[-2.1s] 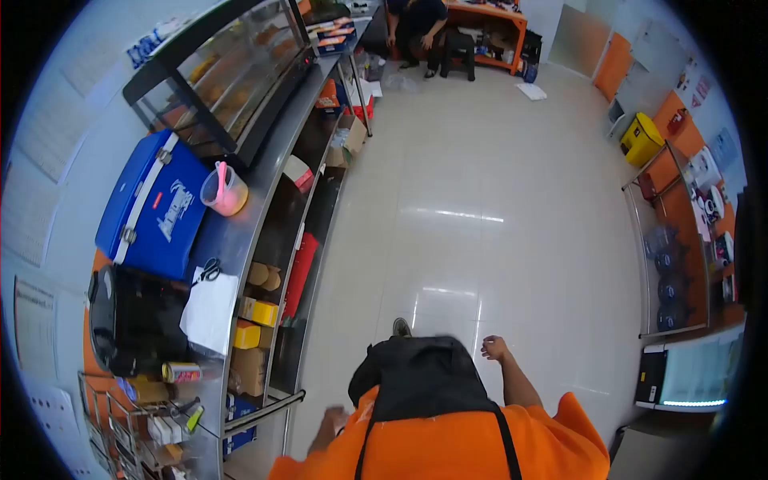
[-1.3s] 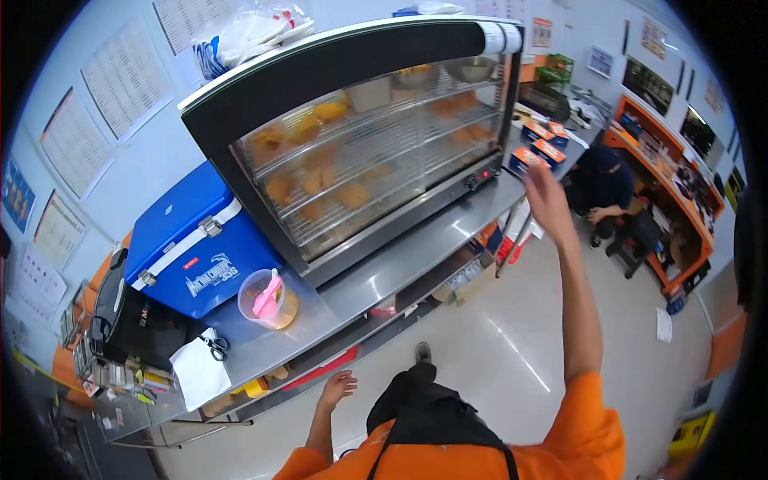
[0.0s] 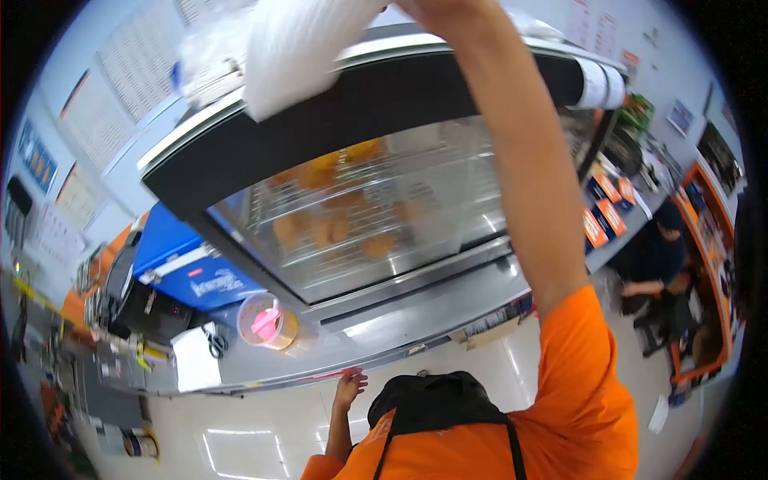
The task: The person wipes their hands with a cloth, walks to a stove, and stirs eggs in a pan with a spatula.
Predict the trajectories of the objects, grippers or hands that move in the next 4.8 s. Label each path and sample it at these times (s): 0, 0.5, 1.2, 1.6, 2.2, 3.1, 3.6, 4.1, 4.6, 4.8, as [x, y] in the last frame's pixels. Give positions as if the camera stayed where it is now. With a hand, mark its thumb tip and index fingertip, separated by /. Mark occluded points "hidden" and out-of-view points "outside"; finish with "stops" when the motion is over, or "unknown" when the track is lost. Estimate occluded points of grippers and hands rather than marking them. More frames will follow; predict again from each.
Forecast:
white paper tissue: [300, 48] [291, 94] [529, 247] [558, 372] [622, 393] [654, 342] [665, 317] [677, 348] [661, 349] [654, 349]
left hand: [358, 375]/[361, 371] [359, 376]/[363, 376] [433, 350]/[433, 338] [539, 384]/[541, 378] [615, 412]/[611, 411] [689, 317]/[688, 311] [661, 302]/[664, 303] [633, 342]/[626, 340] [628, 378]/[623, 376] [652, 345]/[650, 347]
right hand: outside [271, 63]/[273, 54] [526, 282]/[521, 280] [566, 375]/[563, 372] [631, 388]/[622, 386] [688, 327]/[679, 320] [671, 321]/[667, 315] [681, 355]/[674, 358] [654, 349]/[647, 355] [663, 335]/[654, 333]

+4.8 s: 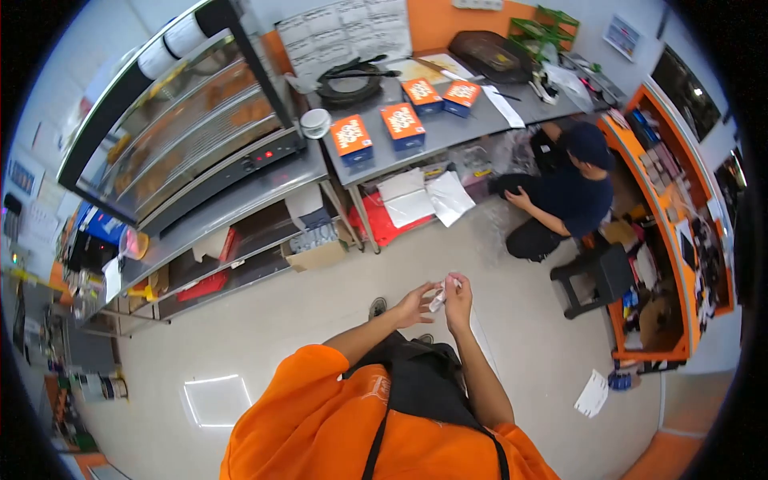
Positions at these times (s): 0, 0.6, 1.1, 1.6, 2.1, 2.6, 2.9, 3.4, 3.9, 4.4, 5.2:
white paper tissue: [439, 298] [453, 298] [468, 298] hidden hidden hidden hidden hidden outside outside outside
left hand: [432, 290]/[443, 295] [472, 290]/[470, 289] [473, 281]/[475, 302] [427, 261]/[416, 286] [378, 207]/[384, 215] [398, 223]/[421, 225] [420, 220]/[434, 218] [515, 349]/[518, 377] outside outside outside
right hand: [450, 279]/[441, 274] [422, 284]/[429, 272] [410, 273]/[412, 269] [350, 263]/[352, 260] [378, 212]/[376, 211] [415, 184]/[409, 189] [460, 221]/[456, 221] [576, 346]/[575, 331] outside outside outside

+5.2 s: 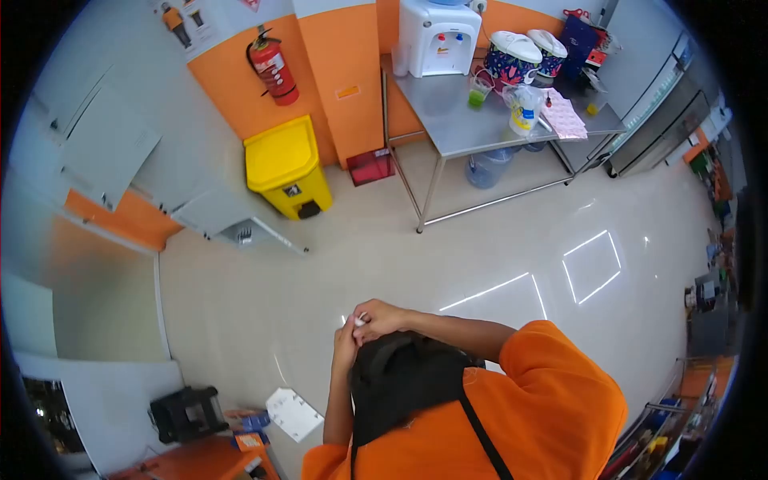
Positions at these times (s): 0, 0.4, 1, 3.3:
white paper tissue: [358, 322] [290, 222] hidden hidden
left hand: [348, 317]/[362, 327] [278, 229]/[287, 233] [242, 201]/[246, 201] [600, 234]/[595, 234]
right hand: [356, 332]/[353, 326] [290, 226]/[289, 224] [299, 174]/[300, 178] [570, 354]/[566, 358]

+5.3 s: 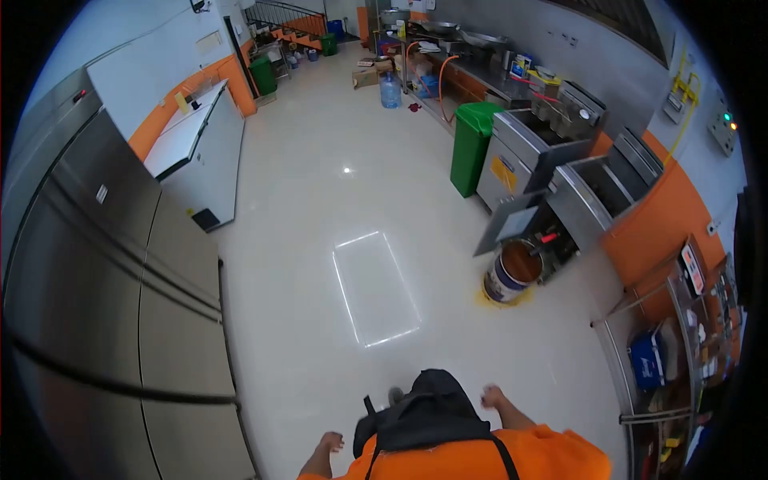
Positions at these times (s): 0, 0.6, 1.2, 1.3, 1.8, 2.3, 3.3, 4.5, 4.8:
left hand: [342, 436]/[345, 439] [321, 242]/[323, 248] [313, 131]/[314, 134] [319, 112]/[320, 116] [320, 113]/[322, 117] [343, 63]/[343, 66] [415, 21]/[415, 22] stops
right hand: [482, 403]/[484, 398] [416, 197]/[416, 198] [397, 150]/[401, 152] [393, 138]/[397, 140] [375, 69]/[376, 69] [378, 79]/[379, 82] [426, 22]/[429, 22] stops

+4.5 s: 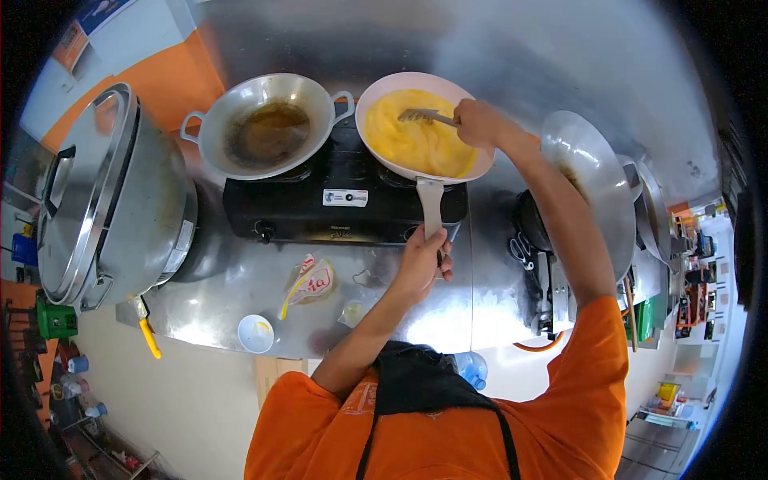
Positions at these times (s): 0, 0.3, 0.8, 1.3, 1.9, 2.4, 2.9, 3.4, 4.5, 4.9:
gray slotted spatula: [432, 116] [428, 101] [480, 163] [459, 140] [447, 98] [475, 163] [470, 127] [431, 95] [467, 116] [446, 98]
right hand: [468, 125]/[463, 124] [460, 110]/[456, 109] [535, 177]/[528, 170] [499, 151]/[493, 146] [476, 105]/[480, 103] [517, 170]/[509, 166] [498, 135]/[501, 136] [467, 99]/[460, 99] [505, 140]/[491, 128] [494, 101]/[487, 93]

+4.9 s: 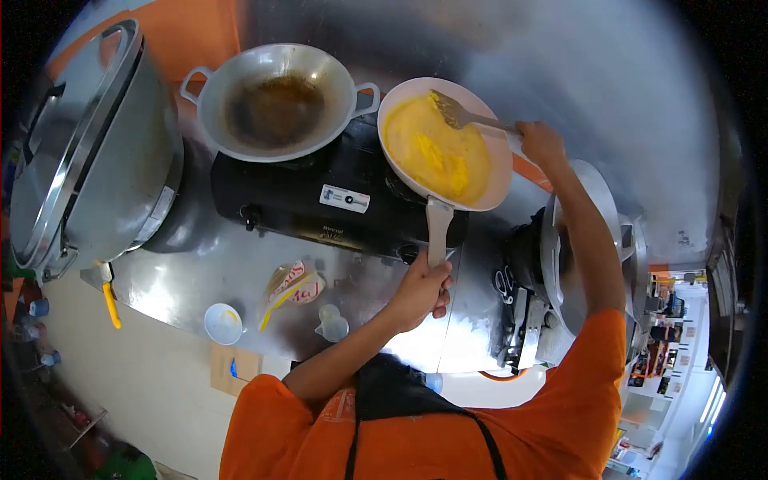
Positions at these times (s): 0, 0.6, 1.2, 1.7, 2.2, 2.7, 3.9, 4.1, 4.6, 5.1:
pink frying pan with eggs: [444, 144] [452, 138] [453, 145] [457, 142] [456, 141] [457, 143] [459, 148] [462, 150] [470, 157] [471, 166]
gray slotted spatula: [474, 119] [434, 106] [422, 126] [439, 147] [476, 141] [509, 130] [491, 135] [479, 120] [480, 149] [499, 205]
right hand: [524, 137]/[520, 127] [472, 77]/[468, 76] [413, 71]/[414, 69] [420, 112]/[409, 116] [467, 100]/[461, 101] [563, 133]/[551, 127] [530, 132]/[524, 124] [520, 126]/[517, 120] [505, 182]/[497, 173] [531, 234]/[525, 226]

